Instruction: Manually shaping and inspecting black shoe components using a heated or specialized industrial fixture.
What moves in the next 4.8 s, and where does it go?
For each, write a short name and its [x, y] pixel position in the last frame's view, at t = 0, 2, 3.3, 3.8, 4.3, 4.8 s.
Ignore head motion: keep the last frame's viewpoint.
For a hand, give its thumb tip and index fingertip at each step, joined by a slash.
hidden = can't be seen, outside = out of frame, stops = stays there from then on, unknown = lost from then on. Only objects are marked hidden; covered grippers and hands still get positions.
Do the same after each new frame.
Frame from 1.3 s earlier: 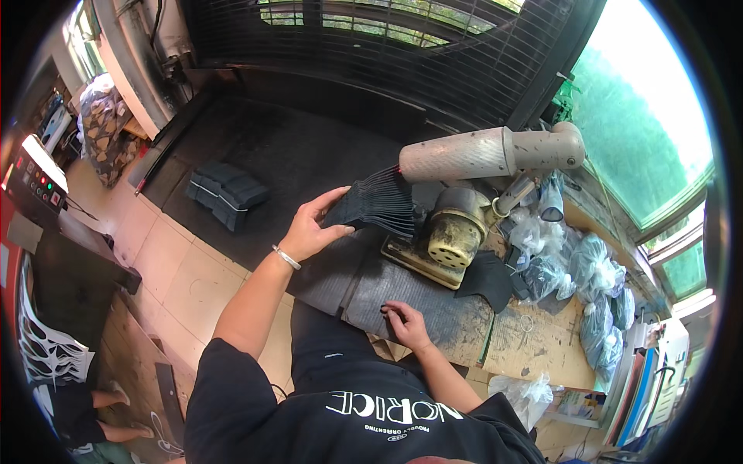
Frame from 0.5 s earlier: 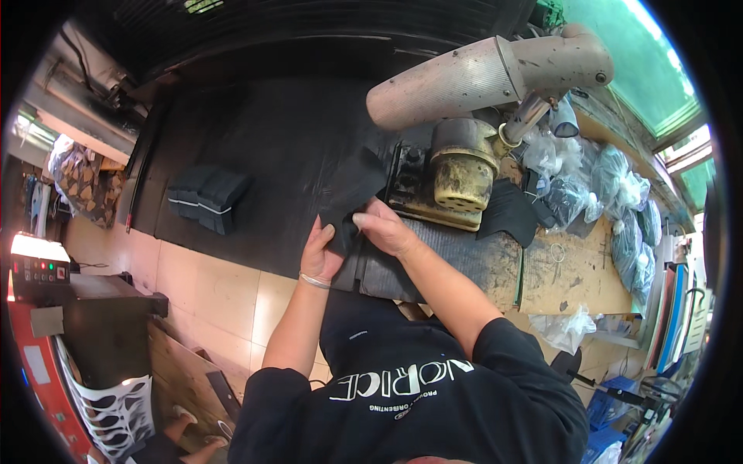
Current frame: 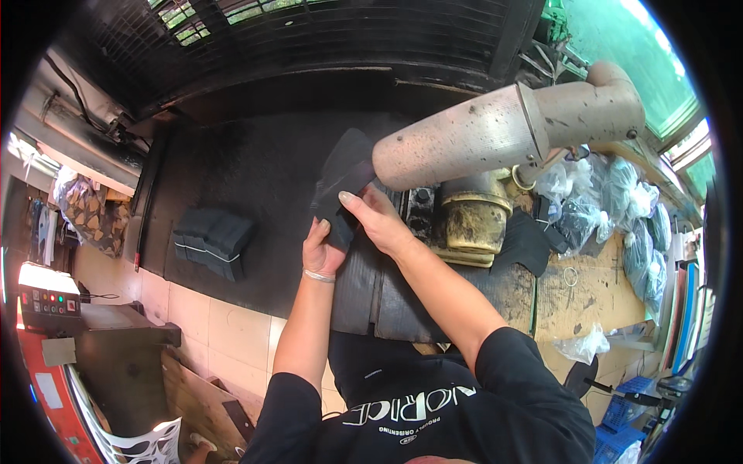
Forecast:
stack of curved black shoe pieces: [342, 186] [370, 218] [409, 279] [411, 277] [414, 288] [414, 288]
left hand: [324, 222]/[332, 198] [339, 260]/[352, 229] [410, 302]/[410, 281] [408, 295]/[405, 271] [398, 300]/[396, 279] [397, 298]/[400, 276]
right hand: [343, 196]/[334, 185] [364, 253]/[357, 231] [420, 299]/[421, 262] [419, 297]/[424, 260] [443, 319]/[455, 258] [434, 305]/[441, 275]

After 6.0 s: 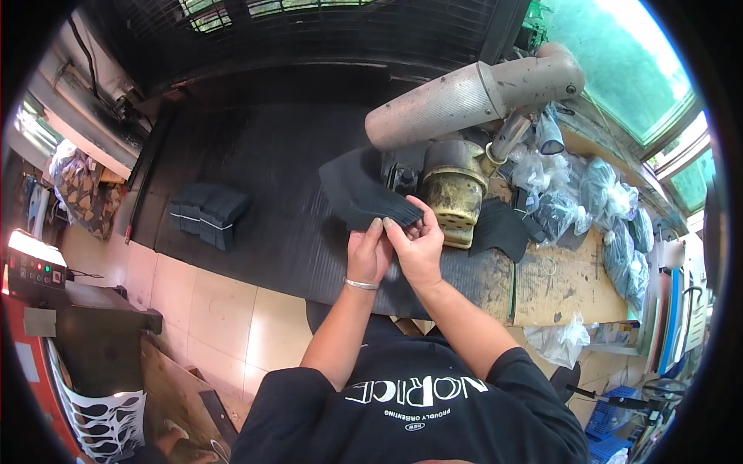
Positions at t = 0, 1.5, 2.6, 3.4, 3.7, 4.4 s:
stack of curved black shoe pieces: [362, 195] [383, 184] [377, 175] [369, 152] [375, 167] [376, 189]
left hand: [378, 223]/[380, 202] [391, 201]/[396, 182] [384, 194]/[389, 173] [385, 169]/[389, 150] [383, 186]/[388, 166] [377, 214]/[381, 191]

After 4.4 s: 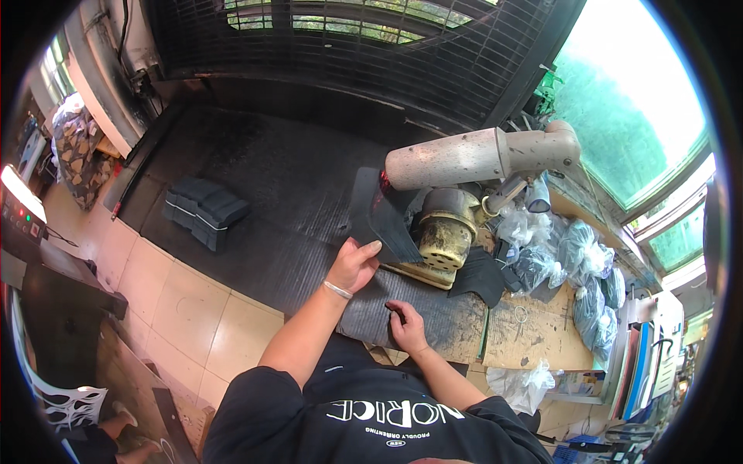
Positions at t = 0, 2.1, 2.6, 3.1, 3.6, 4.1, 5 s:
stack of curved black shoe pieces: [377, 220] [371, 215] [368, 204] [371, 181] [371, 187] [370, 216] [373, 172]
left hand: [375, 244]/[381, 223] [369, 241]/[374, 220] [369, 230]/[373, 213] [378, 203]/[379, 198] [374, 210]/[375, 201] [367, 241]/[370, 221] [366, 180]/[374, 160]
right hand: [396, 314]/[392, 304] [395, 314]/[390, 305] [395, 314]/[391, 304] [394, 317]/[391, 306] [394, 316]/[390, 307] [390, 315]/[391, 300] [398, 202]/[407, 207]

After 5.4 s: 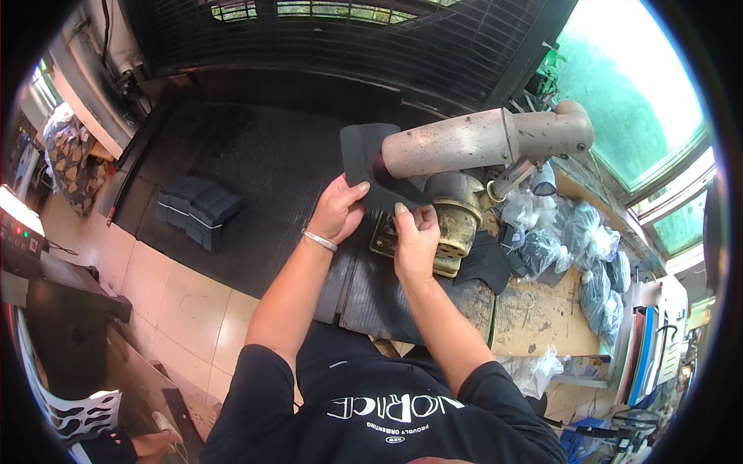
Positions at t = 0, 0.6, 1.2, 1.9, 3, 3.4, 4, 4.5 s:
stack of curved black shoe pieces: [371, 176] [375, 206] [367, 169] [371, 194] [368, 175] [370, 201] [365, 184] [359, 179]
left hand: [366, 184]/[376, 163] [363, 218]/[373, 195] [351, 161]/[367, 150] [349, 190]/[365, 178] [344, 170]/[359, 154] [345, 195]/[359, 179] [343, 181]/[356, 167] [334, 176]/[346, 161]
right hand: [399, 207]/[411, 210] [398, 243]/[410, 227] [394, 201]/[410, 201] [392, 232]/[407, 222] [390, 217]/[404, 204] [390, 243]/[404, 222] [387, 228]/[402, 210] [377, 227]/[396, 203]

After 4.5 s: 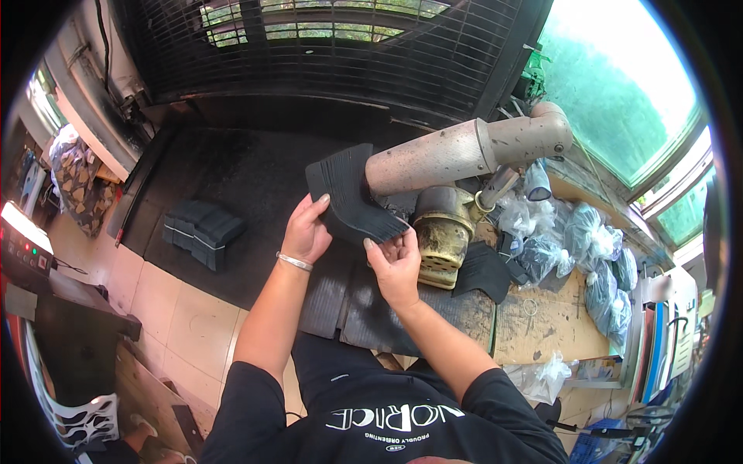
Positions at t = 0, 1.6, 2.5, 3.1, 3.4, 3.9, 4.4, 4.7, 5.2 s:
stack of curved black shoe pieces: [348, 198] [361, 222] [362, 216] [366, 221] [349, 232] [388, 304] [378, 294] [377, 294] [341, 257]
left hand: [324, 197]/[336, 182] [344, 231]/[352, 207] [352, 218]/[359, 196] [355, 227]/[362, 203] [337, 251]/[341, 225] [373, 320]/[379, 299] [373, 312]/[372, 285] [368, 307]/[368, 283] [321, 273]/[315, 247]
right hand: [368, 243]/[386, 220] [381, 264]/[397, 242] [381, 252]/[388, 240] [374, 255]/[377, 239] [374, 272]/[379, 249] [416, 319]/[433, 285] [383, 323]/[388, 288] [385, 325]/[388, 290] [408, 324]/[411, 296]

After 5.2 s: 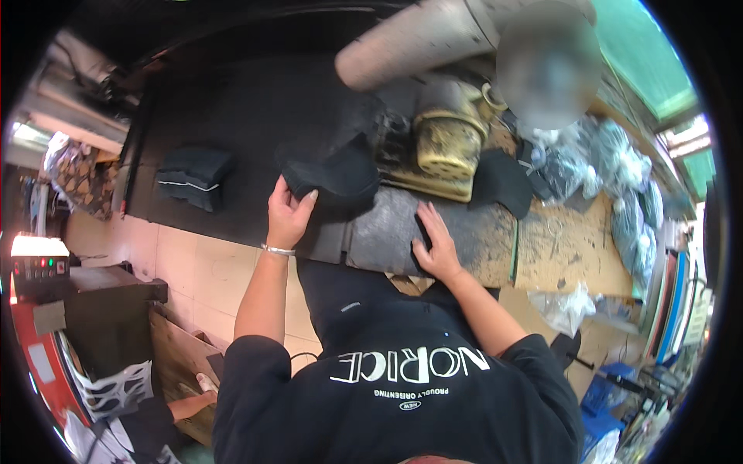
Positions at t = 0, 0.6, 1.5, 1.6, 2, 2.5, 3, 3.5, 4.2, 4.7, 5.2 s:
stack of curved black shoe pieces: [334, 174] [317, 54] [299, 65] [294, 69] [289, 82] [314, 64] [323, 57] [301, 78] [318, 72] [323, 73] [302, 95]
left hand: [315, 194]/[305, 167] [319, 81]/[301, 56] [298, 98]/[279, 67] [292, 102]/[271, 70] [284, 112]/[267, 84] [317, 92]/[299, 62] [329, 88]/[311, 59] [302, 111]/[284, 80] [325, 99]/[308, 70] [330, 100]/[314, 70] [300, 127]/[282, 96]

